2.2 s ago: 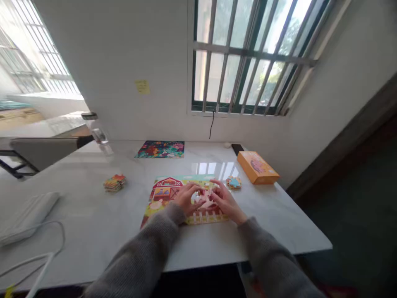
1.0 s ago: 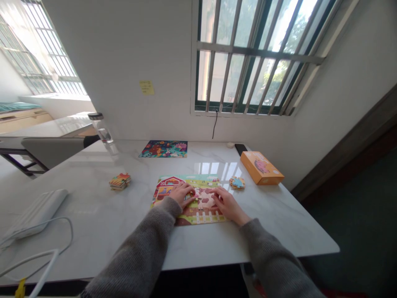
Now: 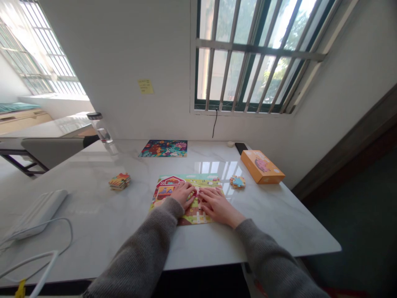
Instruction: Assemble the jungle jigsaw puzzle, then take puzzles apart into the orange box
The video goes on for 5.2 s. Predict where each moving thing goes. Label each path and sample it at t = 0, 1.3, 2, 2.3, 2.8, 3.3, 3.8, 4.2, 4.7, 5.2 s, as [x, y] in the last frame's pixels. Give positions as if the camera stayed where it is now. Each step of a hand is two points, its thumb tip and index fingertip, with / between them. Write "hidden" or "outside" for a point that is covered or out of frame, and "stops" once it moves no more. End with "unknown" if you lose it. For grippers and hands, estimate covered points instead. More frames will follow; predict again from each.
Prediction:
farm jigsaw puzzle: [189, 199] [189, 199] [189, 199] [189, 199] [189, 199] [187, 200] [192, 183] [205, 178] [214, 175] [212, 170]
blue-topped stack of puzzle pieces: [238, 182] [238, 182] [236, 178] [240, 184] [247, 195] [254, 207] stops
left hand: [194, 196]/[196, 194] [200, 204]/[201, 191] [166, 204]/[169, 195] [167, 205]/[169, 197] [168, 208]/[170, 199] [149, 228]/[153, 210] [166, 200]/[168, 194] [181, 193]/[182, 191] [191, 187]/[189, 186] [195, 193]/[197, 188]
right hand: [202, 206]/[197, 194] [201, 207]/[197, 192] [228, 180]/[228, 177] [230, 184]/[231, 183] [242, 206]/[241, 204] [211, 226]/[204, 217] [214, 199]/[208, 195] [225, 193]/[220, 190] [213, 198]/[212, 191] [209, 194]/[208, 187]

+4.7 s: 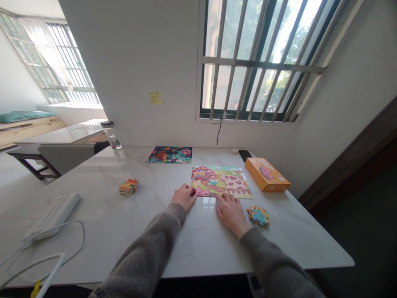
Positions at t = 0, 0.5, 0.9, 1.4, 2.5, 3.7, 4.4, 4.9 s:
farm jigsaw puzzle: [219, 182] [218, 178] [217, 170] [214, 162] [211, 152] [211, 155] stops
tall stack of colorful puzzle pieces: [128, 187] [128, 187] [128, 187] [128, 187] [128, 187] [128, 187] [131, 187] [147, 188]
red and orange puzzle piece: [129, 184] [129, 184] [129, 184] [129, 184] [129, 184] [129, 184] [131, 183] [147, 185]
left hand: [196, 194]/[194, 192] [200, 200]/[202, 195] [204, 193]/[204, 185] [203, 183]/[203, 177] [203, 171]/[201, 166] [193, 208]/[193, 198] [139, 190]/[126, 178] [150, 194]/[144, 181]
right hand: [218, 205]/[216, 198] [214, 202]/[213, 194] [213, 189]/[212, 186] [210, 179]/[210, 177] [208, 167]/[208, 165] [205, 207]/[205, 203] stops

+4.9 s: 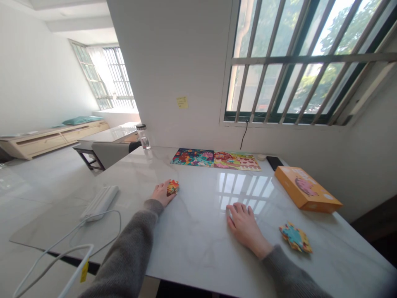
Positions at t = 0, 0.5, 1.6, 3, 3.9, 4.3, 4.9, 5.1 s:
tall stack of colorful puzzle pieces: [172, 188] [223, 208] [227, 212] [228, 211] [227, 211] [227, 211] [227, 213] [227, 215]
red and orange puzzle piece: [172, 185] [225, 205] [228, 208] [245, 215] hidden hidden hidden hidden
left hand: [174, 193]/[170, 181] [223, 220]/[224, 195] [224, 217]/[226, 204] [227, 222]/[227, 199] [223, 215]/[221, 206] [221, 216]/[222, 209] [227, 220]/[227, 209] [224, 221]/[229, 211]
right hand: [230, 217]/[228, 209] [228, 214]/[226, 200] [229, 220]/[226, 199] [246, 204]/[240, 200] [231, 216]/[228, 205] [232, 215]/[228, 206] [237, 202]/[232, 197] [235, 204]/[230, 199]

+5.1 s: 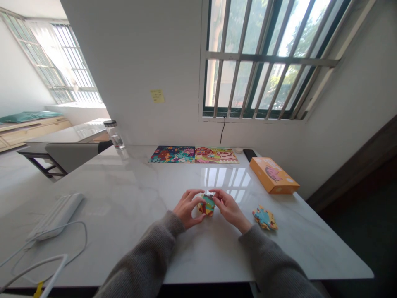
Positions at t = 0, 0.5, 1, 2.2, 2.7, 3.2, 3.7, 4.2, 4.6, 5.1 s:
tall stack of colorful puzzle pieces: [206, 208] [205, 205] [205, 205] [203, 200] [199, 189] stops
teal puzzle piece with red leaves: [208, 203] [183, 215] [185, 221] [185, 222] [185, 222] [185, 222] [185, 222] [184, 223] [187, 226] [186, 229]
green and teal puzzle piece: hidden [205, 201] [206, 201] [204, 198] [200, 186] [200, 185] [202, 185] [197, 220] [200, 226] [198, 228]
left hand: [203, 214]/[207, 204] [182, 223]/[182, 209] [180, 231]/[183, 219] [204, 211]/[204, 190] [195, 196]/[196, 184] [189, 201]/[190, 198] [187, 207]/[188, 204] [183, 224]/[187, 215] [184, 234]/[188, 224] [183, 237]/[188, 229]
right hand: [213, 197]/[209, 192] [213, 201]/[208, 195] [210, 207]/[206, 200] [206, 212]/[206, 188] [204, 197]/[204, 181] [204, 193]/[201, 186] [203, 194]/[203, 185] [200, 229]/[195, 220] [203, 235]/[196, 229] [203, 236]/[194, 232]

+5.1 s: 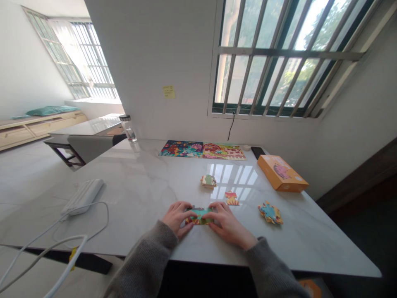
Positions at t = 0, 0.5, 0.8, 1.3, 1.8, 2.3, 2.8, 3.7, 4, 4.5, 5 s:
olive green puzzle piece: [208, 179] [208, 179] [208, 179] [208, 179] [199, 189] [200, 190] [204, 190] [194, 189] [194, 183] [194, 178] [193, 178]
left hand: [191, 223]/[196, 217] [187, 218]/[192, 208] [188, 220]/[191, 214] [188, 219]/[192, 212] [188, 201]/[190, 193] [197, 185]/[197, 184] [200, 198]/[202, 183] [189, 192]/[190, 189] [189, 186]/[190, 184] [192, 182]/[197, 178] [200, 191]/[204, 187]
right hand: [210, 224]/[202, 220] [217, 214]/[211, 203] [219, 210]/[213, 203] [212, 185]/[209, 180] [202, 197]/[203, 188] [205, 193]/[207, 181] [209, 189]/[206, 182] [213, 189]/[209, 183] [212, 190]/[207, 187] [216, 187]/[209, 185] [209, 189]/[208, 176]

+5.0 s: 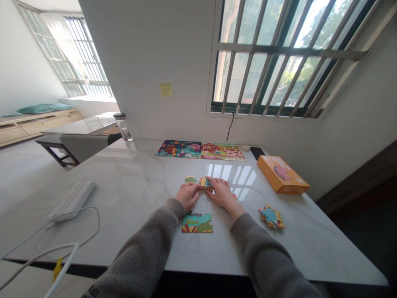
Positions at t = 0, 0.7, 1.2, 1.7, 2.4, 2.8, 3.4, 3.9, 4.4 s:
red and orange puzzle piece: [232, 201] [230, 199] [228, 201] [227, 205] [228, 220] stops
blue and yellow puzzle piece: [206, 181] [210, 184] [210, 184] [210, 184] [211, 184] [211, 184] [212, 184] [202, 186] [203, 189]
left hand: [198, 193]/[202, 189] [200, 196]/[203, 195] [201, 195]/[205, 197] [200, 194]/[204, 195] [198, 192]/[203, 193] [198, 192]/[203, 192] [199, 192]/[204, 190] [200, 184]/[199, 178] [204, 199]/[203, 181]
right hand: [208, 191]/[207, 178] [237, 196]/[226, 184] [229, 208]/[224, 193] [224, 212]/[221, 203] [214, 191]/[211, 185] [215, 191]/[213, 183] [217, 190]/[215, 178] [202, 196]/[203, 178] [208, 187]/[207, 185]

